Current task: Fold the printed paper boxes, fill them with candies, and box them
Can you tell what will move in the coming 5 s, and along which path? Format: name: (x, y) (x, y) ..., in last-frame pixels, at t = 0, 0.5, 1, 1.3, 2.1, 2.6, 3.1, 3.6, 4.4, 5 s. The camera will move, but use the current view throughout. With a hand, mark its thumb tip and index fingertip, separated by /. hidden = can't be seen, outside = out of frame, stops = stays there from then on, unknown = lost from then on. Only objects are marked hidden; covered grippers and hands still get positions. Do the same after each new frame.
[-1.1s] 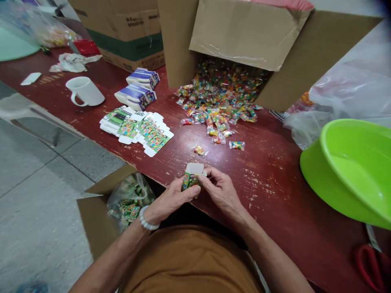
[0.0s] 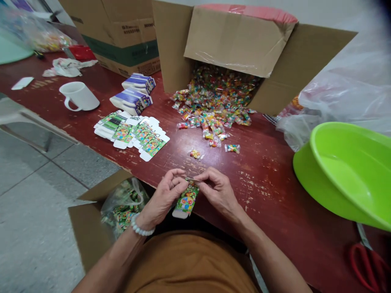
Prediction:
green printed paper box: (187, 199) (187, 195) (184, 200) (180, 216) (162, 193) (182, 206) (182, 203) (184, 203) (181, 203) (177, 204)
yellow-orange candy packet: (195, 155) (195, 155) (195, 155) (195, 153) (184, 191) (192, 190) hidden hidden hidden hidden
left hand: (190, 182)/(186, 175) (187, 173)/(201, 182) (187, 177)/(195, 175) (188, 206)/(189, 200) (167, 193)/(160, 183) (188, 203)/(191, 195) (181, 182)/(189, 190) (183, 180)/(195, 183) (179, 178)/(194, 179) (180, 183)/(189, 178)
right hand: (197, 180)/(195, 184) (191, 178)/(191, 180) (190, 185)/(189, 189) (196, 154)/(200, 151) (192, 186)/(191, 185) (198, 185)/(194, 185) (194, 180)/(196, 172) (192, 186)/(190, 179) (183, 189)/(185, 188) (182, 189)/(187, 193)

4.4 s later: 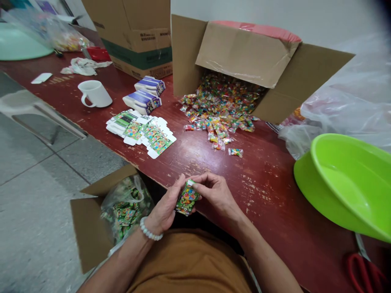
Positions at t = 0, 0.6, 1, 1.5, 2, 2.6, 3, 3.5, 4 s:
green printed paper box: (187, 198) (183, 199) (181, 200) (125, 215) hidden hidden hidden hidden hidden
green printed paper box: (159, 143) (159, 143) (159, 143) (159, 143) (158, 147) (171, 155) (186, 196) (190, 196) (195, 184)
left hand: (186, 175)/(199, 177) (187, 180)/(195, 176) (181, 182)/(189, 177) (124, 202)/(127, 199) (159, 152)/(153, 142) (169, 155)/(161, 155) (186, 202)/(202, 204) (204, 205)/(203, 205) (200, 186)/(188, 169)
right hand: (190, 184)/(191, 184) (188, 185)/(193, 190) (179, 212)/(180, 184) (158, 213)/(161, 181) (218, 157)/(229, 145) (214, 164)/(218, 154) (193, 173)/(190, 172) (192, 191)/(198, 160) (203, 174)/(201, 169)

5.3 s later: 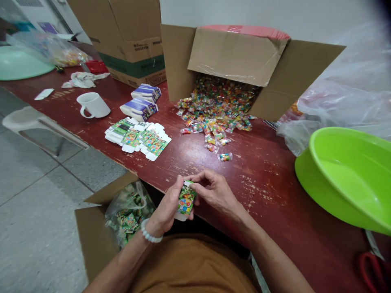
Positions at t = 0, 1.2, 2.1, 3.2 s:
green printed paper box: (186, 200) (181, 182) (190, 201) (184, 198)
green and orange candy packet: (225, 156) (213, 163) hidden hidden
left hand: (183, 175)/(198, 178) (182, 175)/(177, 168) (200, 201)/(202, 184) (180, 172)/(198, 175)
right hand: (190, 183)/(192, 186) (217, 163)/(217, 165) (196, 185)/(193, 188) (186, 184)/(190, 188)

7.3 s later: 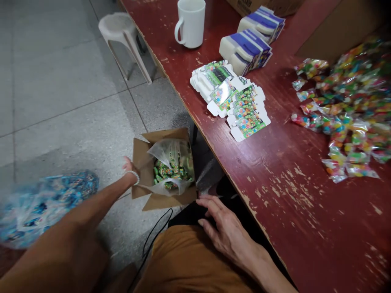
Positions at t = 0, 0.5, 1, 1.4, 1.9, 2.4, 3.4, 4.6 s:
green printed paper box: (249, 122) (249, 122) (271, 138) (317, 284) (321, 266) (303, 271) (306, 234) (294, 248)
clear plastic bag of green boxes: (168, 167) (176, 179) stops
left hand: (150, 162)/(148, 157) (238, 143)/(234, 130) (269, 144)/(257, 136) outside outside/(339, 273) outside/(301, 278) (335, 254)/(303, 214) (323, 222)/(299, 213)
right hand: (204, 219)/(194, 204) (273, 201)/(266, 191) (311, 199)/(299, 180) (333, 244)/(312, 216) (323, 252)/(348, 211) (312, 249)/(314, 250) (324, 225)/(308, 227) (324, 229)/(308, 219)

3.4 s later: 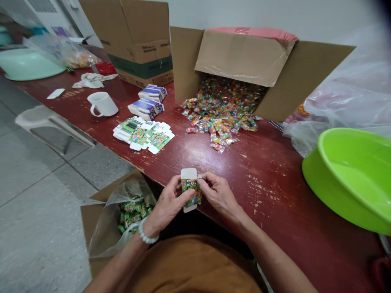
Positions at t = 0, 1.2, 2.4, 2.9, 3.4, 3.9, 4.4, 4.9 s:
green printed paper box: (191, 190) (187, 202) (188, 181) (179, 186) (192, 197) (190, 199) (191, 201) (188, 200)
red candy packet: (217, 146) (217, 146) (216, 145) (213, 154) hidden hidden hidden hidden
left hand: (196, 190)/(191, 181) (187, 179)/(194, 182) (191, 169)/(190, 168) (180, 185)/(177, 183) (197, 205)/(189, 195) (190, 178)/(200, 191) (188, 175)/(203, 179) (191, 178)/(200, 176)
right hand: (197, 180)/(197, 187) (193, 182)/(190, 182) (212, 151)/(211, 149) (213, 155)/(216, 158) (206, 186)/(201, 191) (200, 184)/(200, 173) (197, 188)/(197, 192) (191, 193)/(190, 190)

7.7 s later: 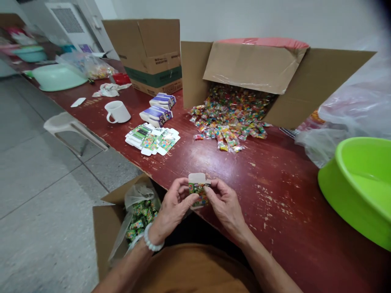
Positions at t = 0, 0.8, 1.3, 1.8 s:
green printed paper box: (198, 192) (199, 208) stops
left hand: (200, 196)/(194, 185) (202, 193)/(194, 184) (197, 185)/(208, 196) (201, 187)/(206, 183)

